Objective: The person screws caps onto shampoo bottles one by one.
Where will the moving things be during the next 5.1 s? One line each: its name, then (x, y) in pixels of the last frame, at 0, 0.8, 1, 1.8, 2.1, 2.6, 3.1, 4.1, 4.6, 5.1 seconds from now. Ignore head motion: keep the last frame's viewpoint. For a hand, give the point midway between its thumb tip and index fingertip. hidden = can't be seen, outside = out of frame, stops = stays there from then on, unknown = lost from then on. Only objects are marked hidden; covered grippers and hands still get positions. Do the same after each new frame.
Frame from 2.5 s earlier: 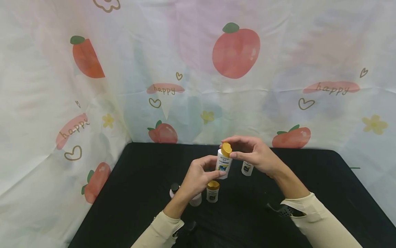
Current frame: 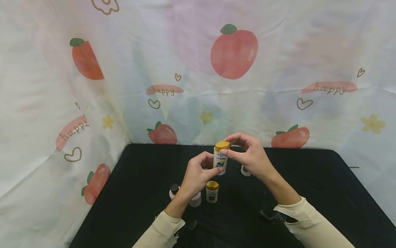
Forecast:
white shampoo bottle: (220, 161) (219, 161) (220, 161) (220, 162) (220, 162) (221, 163) (225, 167) (229, 182) (229, 188) (229, 192)
gold bottle cap: (223, 145) (221, 145) (222, 145) (222, 146) (222, 147) (223, 149) (225, 156) (230, 172) (231, 178) (231, 183)
left hand: (227, 164) (227, 164) (227, 165) (227, 165) (227, 165) (229, 160) (233, 162) (237, 176) (236, 182) (236, 186)
right hand: (230, 147) (228, 147) (228, 146) (228, 148) (228, 148) (227, 152) (230, 159) (235, 172) (236, 179) (236, 183)

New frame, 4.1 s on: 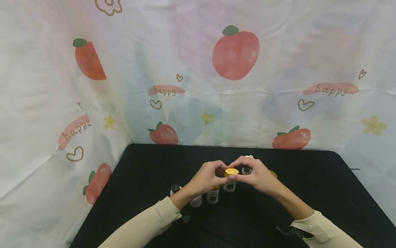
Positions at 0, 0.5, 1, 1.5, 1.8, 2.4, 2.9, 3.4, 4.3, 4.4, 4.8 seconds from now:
white shampoo bottle: (230, 183) (230, 189) (230, 193) stops
gold bottle cap: (231, 172) (232, 179) (232, 183) stops
white shampoo bottle: (247, 167) (247, 167) (247, 167) (247, 167) (247, 167) (247, 167) (247, 167) (247, 167) (247, 167) (247, 167) (254, 160)
left hand: (238, 176) (238, 183) (237, 186) (238, 189) (237, 181) (238, 163) (245, 155) (253, 158) (255, 159) stops
right hand: (236, 172) (237, 179) (237, 183) (237, 184) (246, 178) (265, 171) (272, 172) (274, 172) stops

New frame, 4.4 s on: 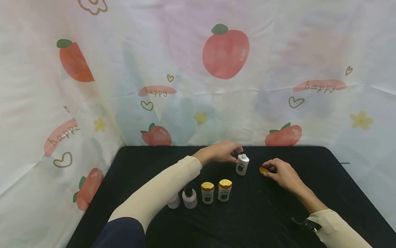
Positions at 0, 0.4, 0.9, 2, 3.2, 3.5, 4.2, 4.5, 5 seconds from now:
white shampoo bottle: (242, 165) (242, 164) (242, 165) (228, 147) (199, 149) (199, 155) (198, 157) (198, 158) (205, 159)
gold bottle cap: (264, 171) (264, 171) (264, 171) (265, 168) (257, 163) (256, 162) (252, 162) (248, 161) (242, 155)
left hand: (248, 157) (250, 159) (248, 161) (234, 142) (205, 138) (204, 141) (208, 153) (209, 158) (215, 160)
right hand: (269, 170) (269, 169) (267, 171) (267, 168) (260, 162) (259, 162) (256, 160) (253, 160) (248, 154)

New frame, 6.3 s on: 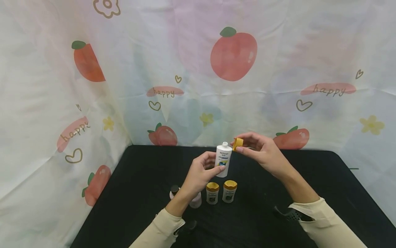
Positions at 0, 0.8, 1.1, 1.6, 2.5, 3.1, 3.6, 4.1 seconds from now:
gold bottle cap: (238, 144) (230, 142) (228, 145) (230, 148) (228, 147) (226, 145) (227, 147) (223, 145)
right hand: (243, 145) (238, 144) (236, 146) (237, 148) (239, 148) (235, 145) stops

